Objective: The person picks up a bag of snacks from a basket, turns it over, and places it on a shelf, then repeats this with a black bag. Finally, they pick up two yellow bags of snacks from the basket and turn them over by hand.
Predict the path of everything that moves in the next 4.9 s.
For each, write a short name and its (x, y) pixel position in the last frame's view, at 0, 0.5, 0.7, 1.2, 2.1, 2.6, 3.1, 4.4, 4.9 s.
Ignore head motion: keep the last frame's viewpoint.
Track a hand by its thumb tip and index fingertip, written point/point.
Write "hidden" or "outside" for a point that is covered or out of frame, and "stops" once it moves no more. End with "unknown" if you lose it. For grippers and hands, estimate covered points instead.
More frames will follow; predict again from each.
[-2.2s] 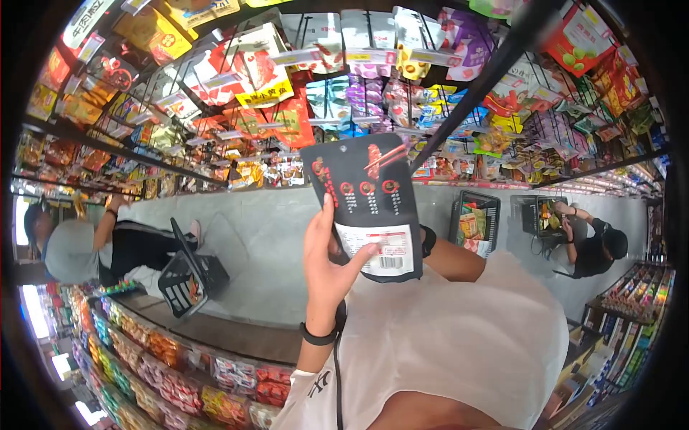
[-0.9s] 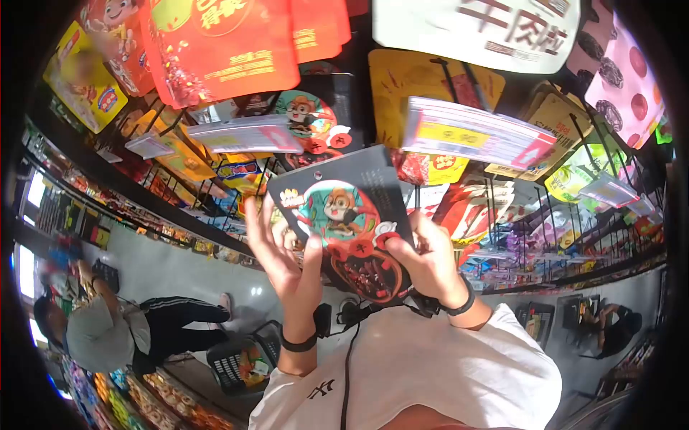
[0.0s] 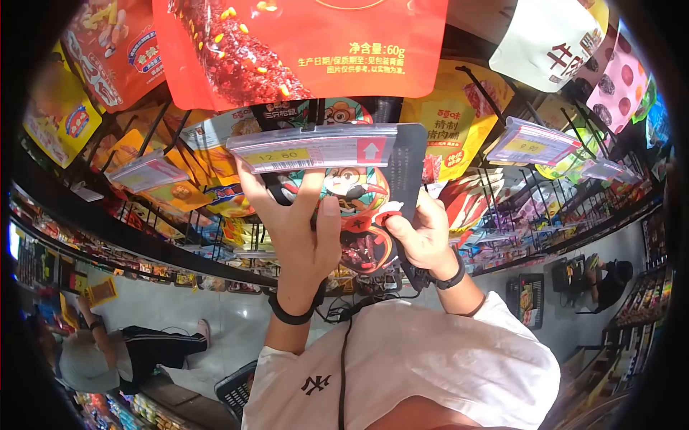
black snack bag with cartoon: (347, 196) (348, 191) (348, 189) (343, 193) (334, 163) (334, 163) hidden hidden hidden
left hand: (326, 200)/(320, 162) (327, 200)/(319, 160) (324, 194)/(317, 163) (324, 187)/(306, 151) (390, 280)/(378, 243) (503, 356)/(504, 350) (548, 390)/(549, 387) (603, 357)/(601, 355) (615, 320)/(614, 317)
right hand: (382, 220)/(380, 204) (384, 216)/(385, 201) (382, 213)/(384, 201) (381, 211)/(378, 195) (460, 267)/(460, 269) (541, 363)/(539, 361) (561, 388)/(560, 386) (607, 367)/(606, 365) (620, 328)/(619, 324)

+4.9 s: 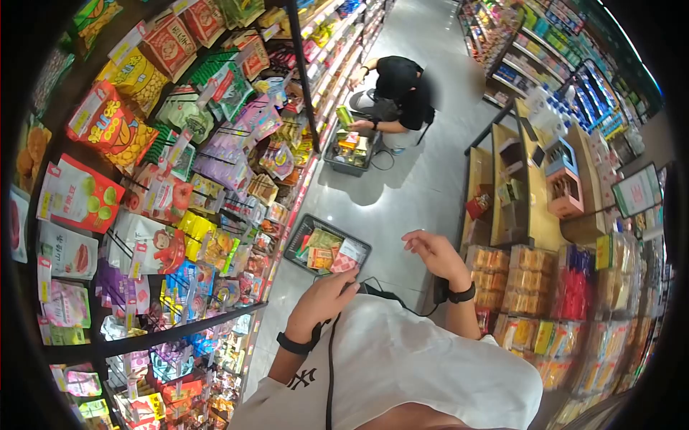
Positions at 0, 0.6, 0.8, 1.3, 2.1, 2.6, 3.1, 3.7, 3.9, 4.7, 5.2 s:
white and red snack bag: (348, 258) (348, 258) (348, 258) (348, 258) (347, 241) (361, 264) (360, 273) (344, 311) (334, 324) (406, 311) (360, 327)
white and red snack bag: hidden hidden hidden hidden hidden (349, 250) (349, 250) (349, 250) (349, 250) (349, 252) (333, 272)
left hand: (356, 287)/(356, 272) (387, 205)/(382, 197) (404, 194)/(397, 190) (390, 243)/(388, 243) (384, 303)/(384, 297) (370, 317)/(365, 311) (357, 303)/(364, 291) (382, 312)/(357, 312) (365, 339)/(346, 335) (411, 323)/(406, 317) (363, 343)/(345, 340)
right hand: (415, 243)/(405, 239) (419, 159)/(410, 159) (422, 143)/(416, 145) (358, 217)/(354, 217) (344, 260)/(346, 259) (361, 254)/(363, 252) (392, 284)/(389, 280) (396, 278)/(392, 274) (389, 298)/(381, 297) (349, 264)/(349, 264) (343, 265)/(343, 261)

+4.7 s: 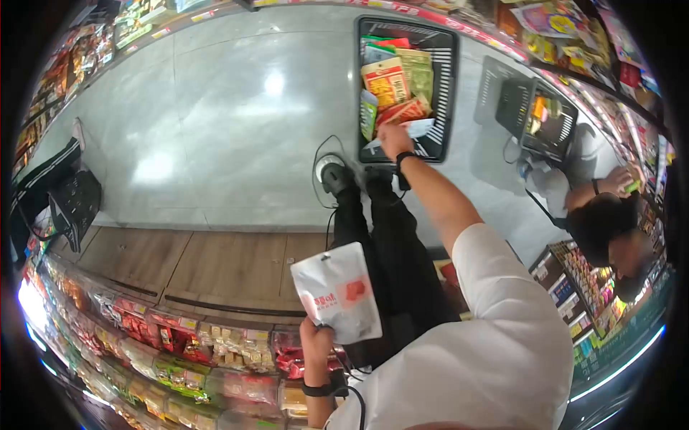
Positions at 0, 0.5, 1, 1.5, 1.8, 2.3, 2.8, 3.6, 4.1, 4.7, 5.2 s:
white and red snack bag: (336, 295) outside outside outside outside hidden hidden hidden hidden hidden hidden
white and red snack bag: (403, 131) (502, 385) hidden outside hidden hidden hidden hidden hidden hidden hidden
left hand: (326, 333)/(332, 316) outside outside outside unknown
right hand: (383, 138)/(383, 137) (516, 406)/(525, 395) unknown

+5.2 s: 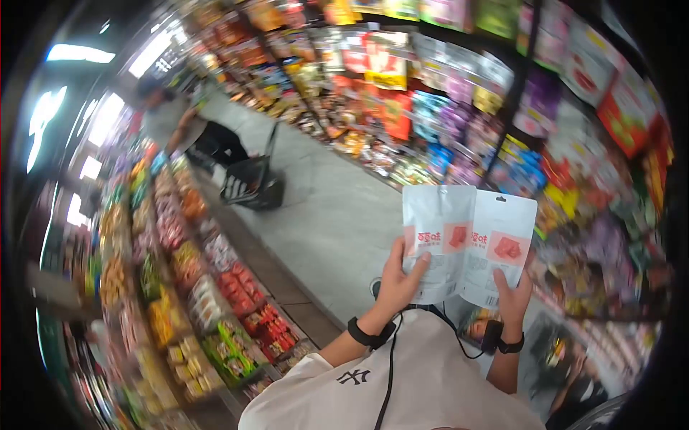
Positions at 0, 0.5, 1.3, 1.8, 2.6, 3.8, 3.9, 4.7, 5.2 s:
white and red snack bag: (436, 241) (330, 204) (304, 182) (343, 137) (319, 107) (314, 86) stops
white and red snack bag: (498, 248) (335, 197) (303, 143) (364, 115) (320, 66) (329, 52) (329, 53) (324, 46) (338, 41)
left hand: (419, 252)/(408, 236) (319, 232)/(307, 209) (285, 188)/(285, 176) (327, 128)/(334, 118) (304, 97)/(320, 91) (313, 77)/(311, 77) (312, 77)/(311, 76) (308, 72)/(307, 73) (309, 72)/(309, 73)
right hand: (497, 270)/(503, 261) (340, 221)/(348, 205) (309, 185)/(313, 171) (392, 102)/(358, 110) (324, 71)/(320, 74) (337, 55)/(339, 55) (340, 54)/(342, 54) (338, 46)/(342, 44) (351, 40)/(354, 39)

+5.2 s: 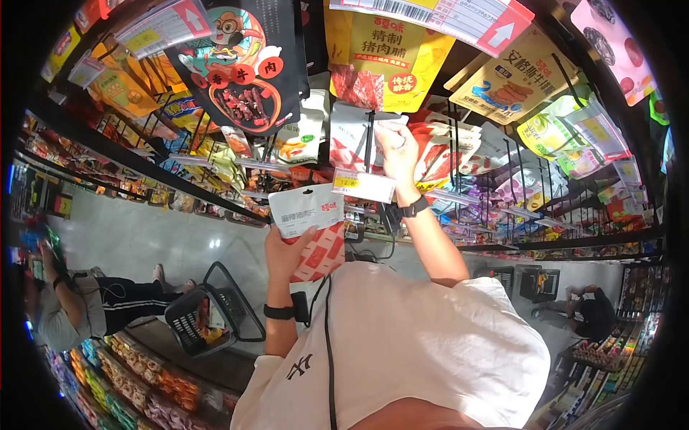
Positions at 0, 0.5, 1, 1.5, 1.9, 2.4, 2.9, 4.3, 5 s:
white and red snack bag: (310, 231) (326, 231) (359, 218) (364, 186) (359, 185) (365, 148) (361, 146) hidden hidden
left hand: (313, 230)/(299, 222) (326, 232)/(316, 222) (358, 223)/(351, 206) (328, 224)/(327, 211) (317, 232)/(318, 224) (293, 247)/(296, 242) (308, 271)/(314, 269) (528, 354)/(525, 355) (543, 356)/(539, 354)
right hand: (378, 132)/(380, 128) (384, 182)/(403, 160) (384, 197)/(382, 191) (388, 183)/(382, 174) (381, 173)/(377, 165) (381, 144)/(381, 143) (393, 248)/(392, 249) (499, 372)/(493, 369) (503, 372)/(498, 367)

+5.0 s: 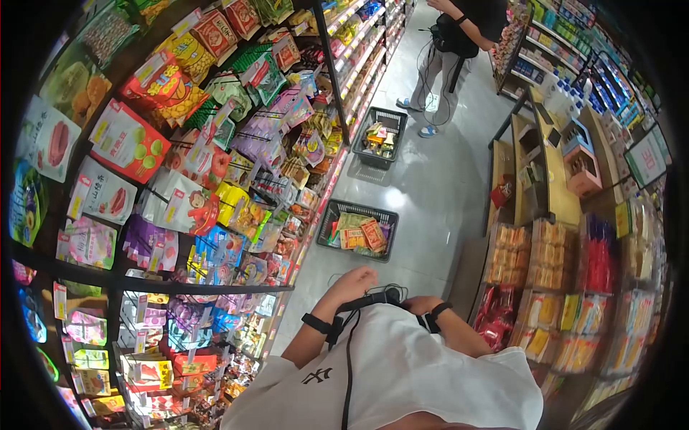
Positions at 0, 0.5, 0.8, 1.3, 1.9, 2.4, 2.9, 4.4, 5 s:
yellow and red snack bag: (372, 234) (372, 234) (372, 234) (372, 234) (372, 234) (377, 227) (387, 219) (418, 188) (385, 285)
left hand: (374, 277)/(375, 275) (374, 230)/(376, 231) (360, 197)/(362, 199) (354, 171)/(356, 175) (379, 186)/(379, 192) (410, 236)/(406, 241) (409, 233)/(405, 237) (435, 174)/(418, 181) (377, 269)/(370, 283)
right hand: (400, 316)/(399, 309) (413, 273)/(413, 268) (402, 240)/(403, 239) (406, 197)/(408, 197) (396, 185)/(398, 188) (369, 227)/(377, 225) (378, 207)/(381, 206) (434, 159)/(418, 157) (376, 210)/(379, 213)

